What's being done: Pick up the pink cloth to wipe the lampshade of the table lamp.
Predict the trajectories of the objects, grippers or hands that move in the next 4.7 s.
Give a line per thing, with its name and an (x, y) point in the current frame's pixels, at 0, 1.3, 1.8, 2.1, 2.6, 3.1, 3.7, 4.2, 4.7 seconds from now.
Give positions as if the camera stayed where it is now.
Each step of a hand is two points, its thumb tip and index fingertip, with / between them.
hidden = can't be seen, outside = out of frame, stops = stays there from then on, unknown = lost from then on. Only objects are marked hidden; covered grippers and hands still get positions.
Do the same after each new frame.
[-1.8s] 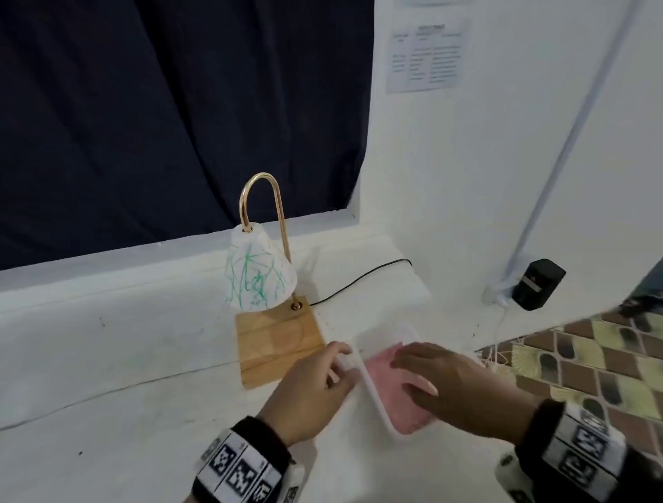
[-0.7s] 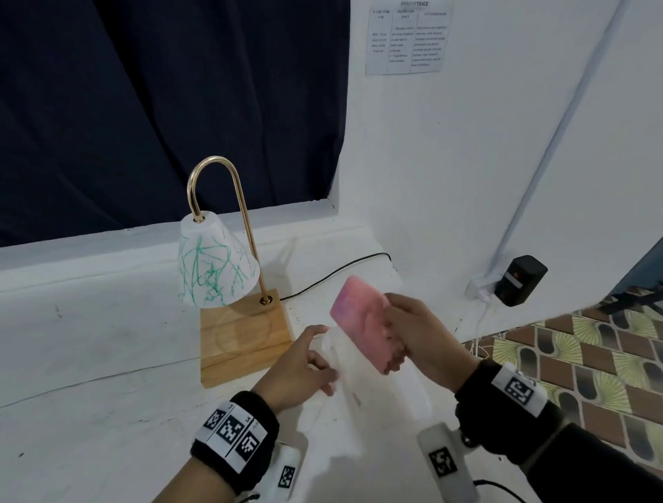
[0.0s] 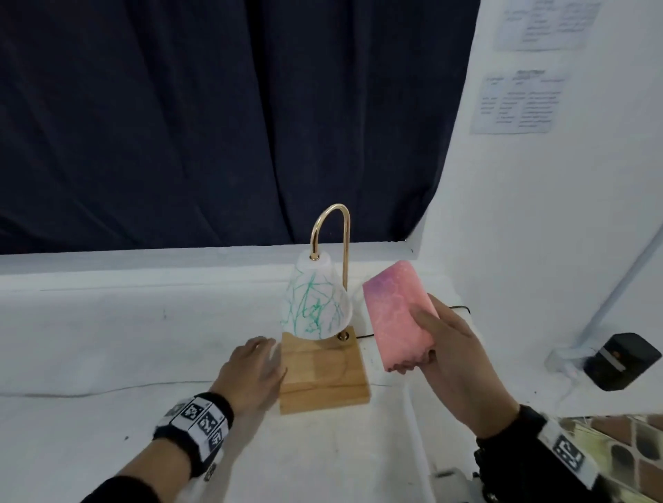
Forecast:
pink cloth: (399, 314) (328, 300) (325, 300) (324, 270) (301, 274) (320, 318) (308, 325) (308, 286) (312, 293)
table lamp with wooden base: (319, 311) (312, 326) (309, 327) (311, 328) (307, 330) (315, 325) (321, 300) (308, 340) (314, 338)
left hand: (286, 365)/(275, 347) (316, 418)/(289, 361) stops
right hand: (413, 309)/(393, 309) (329, 330)/(335, 281) (326, 335)/(329, 285) (327, 275)/(327, 240) (321, 311)/(301, 271) (346, 349)/(302, 326) (324, 372)/(291, 352) (290, 319)/(281, 306) (332, 326)/(299, 301)

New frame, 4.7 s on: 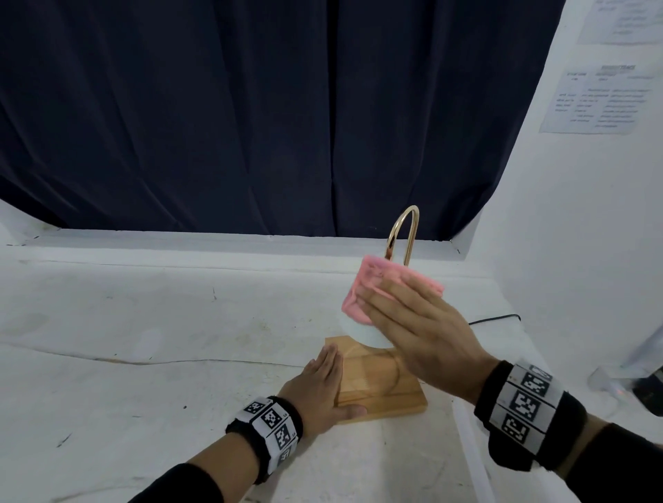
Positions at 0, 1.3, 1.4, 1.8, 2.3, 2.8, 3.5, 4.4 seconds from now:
pink cloth: (378, 285) (382, 301) (387, 279) (395, 279) (385, 289) (406, 318) (401, 311) (386, 292)
table lamp with wooden base: (371, 330) (367, 323) (368, 322) (369, 318) (360, 319) (370, 314) (365, 314) (355, 337)
left hand: (364, 410)/(339, 350) (364, 410)/(339, 350) (364, 410)/(339, 350) (364, 408)/(340, 349) (362, 407)/(340, 351) (365, 407)/(339, 351) (366, 407)/(341, 352) (366, 402)/(354, 352)
right hand: (395, 319)/(365, 292) (390, 332)/(369, 314) (399, 309)/(381, 285) (397, 296)/(411, 252) (390, 318)/(407, 272) (411, 327)/(420, 296) (407, 321)/(420, 288) (382, 319)/(372, 276)

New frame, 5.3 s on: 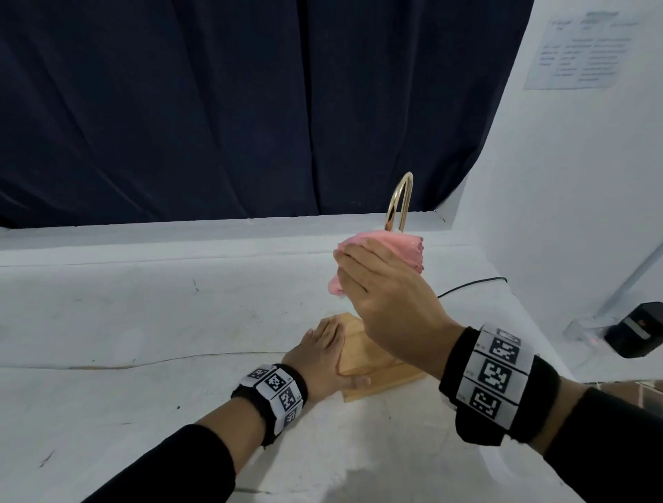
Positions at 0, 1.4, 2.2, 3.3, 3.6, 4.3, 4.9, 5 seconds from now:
pink cloth: (383, 252) (372, 271) (384, 295) (438, 351) (385, 257) (408, 287) (413, 283) (414, 291)
table lamp with wooden base: (357, 332) (386, 257) (378, 269) (373, 288) (353, 291) (361, 291) stops
right hand: (362, 282)/(347, 269) (357, 308)/(342, 287) (382, 332)/(350, 293) (460, 338)/(452, 321) (379, 286)/(389, 243) (410, 290)/(423, 255) (417, 287)/(421, 254) (416, 299)/(426, 264)

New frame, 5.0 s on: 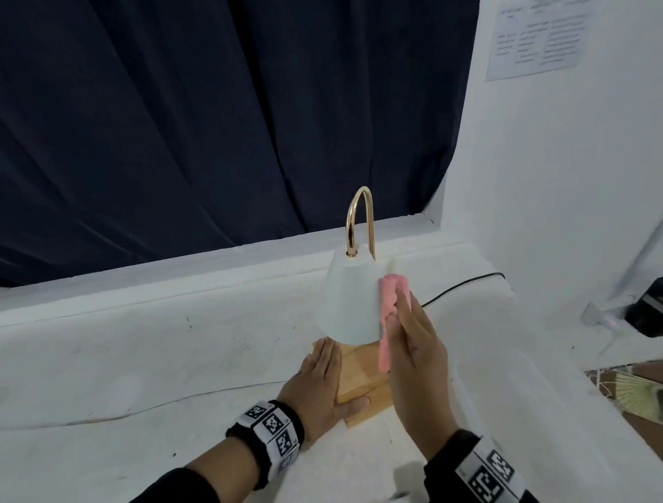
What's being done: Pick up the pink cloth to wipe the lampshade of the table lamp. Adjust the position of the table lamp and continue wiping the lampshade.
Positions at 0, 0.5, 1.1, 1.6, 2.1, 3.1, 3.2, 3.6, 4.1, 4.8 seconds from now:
pink cloth: (391, 309) (353, 332) (360, 277) (382, 339) (458, 260) (488, 279) (484, 277) (481, 272) (404, 230) (418, 249)
table lamp with wooden base: (352, 311) (363, 298) (365, 317) (374, 295) (391, 280) (403, 268) (403, 268) (404, 272) (394, 288) (389, 332)
left hand: (366, 403)/(337, 344) (363, 410)/(351, 350) (342, 416)/(348, 334) (365, 400)/(350, 329) (413, 373)/(377, 358) (376, 331)/(371, 304) (383, 339)/(380, 296) (394, 347)/(373, 298) (404, 368)/(371, 314) (395, 365)/(373, 315)
right hand: (394, 317)/(398, 279) (334, 370)/(317, 344) (397, 307)/(338, 277) (425, 347)/(381, 333) (485, 273)/(454, 259) (511, 269)/(482, 248) (505, 268)/(483, 246) (503, 263)/(480, 241) (408, 270)/(381, 237) (377, 278)/(398, 283)

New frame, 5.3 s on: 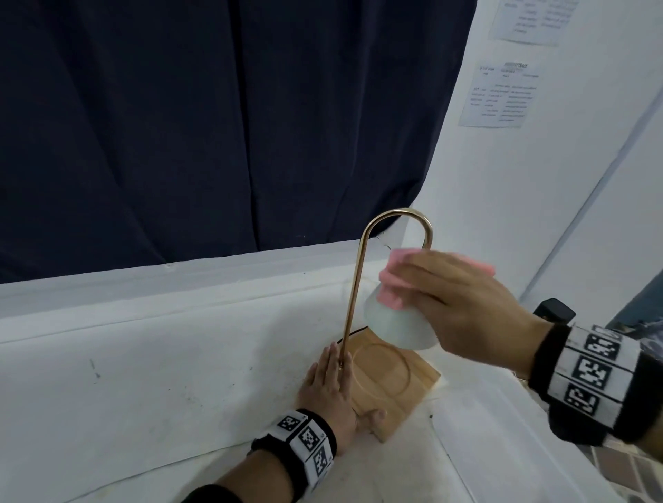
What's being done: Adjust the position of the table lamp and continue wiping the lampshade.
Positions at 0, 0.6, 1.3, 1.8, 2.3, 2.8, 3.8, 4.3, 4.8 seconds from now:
pink cloth: (412, 272) (400, 301) (404, 327) (405, 298) (418, 262) (406, 322) (429, 289) (426, 271) (430, 260)
table lamp with wooden base: (396, 322) (393, 322) (399, 299) (401, 282) (381, 317) (393, 291) (380, 324) (375, 315) (376, 309)
right hand: (417, 295)/(394, 287) (407, 322)/(382, 310) (408, 344)/(381, 339) (374, 332)/(365, 314) (396, 284)/(388, 273) (409, 340)/(383, 337) (436, 304)/(414, 309) (444, 277)/(428, 288) (445, 264)/(428, 275)

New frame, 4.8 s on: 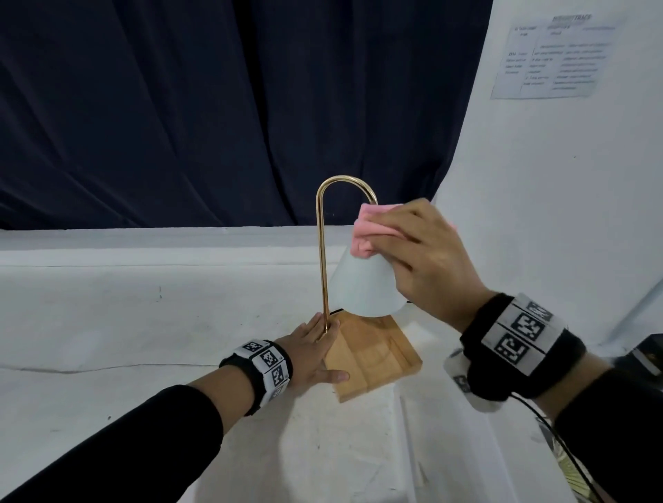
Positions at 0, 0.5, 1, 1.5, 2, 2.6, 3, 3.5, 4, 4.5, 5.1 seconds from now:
pink cloth: (375, 228) (391, 313) (362, 243) (384, 302) (366, 238) (364, 258) (362, 303) (330, 294) (361, 272) (379, 251) (302, 273)
table lamp with wooden base: (367, 284) (367, 281) (362, 289) (364, 274) (346, 290) (334, 298) (336, 285) (303, 302) (303, 295) (301, 295) (279, 298)
left hand: (347, 376)/(335, 320) (347, 379)/(337, 320) (348, 378)/(335, 330) (360, 390)/(334, 337) (311, 380)/(323, 338) (337, 377)/(312, 342) (376, 397)/(314, 338) (327, 421)/(308, 340) (315, 410)/(302, 336) (364, 386)/(308, 336) (306, 402)/(277, 326)
right hand: (391, 235)/(372, 243) (385, 332)/(364, 346) (381, 258)/(355, 246) (406, 331)/(357, 317) (411, 266)/(356, 236) (396, 271)/(345, 264) (374, 322)/(342, 335) (353, 321)/(303, 309) (381, 280)/(349, 259) (399, 258)/(376, 243) (319, 285)/(299, 256)

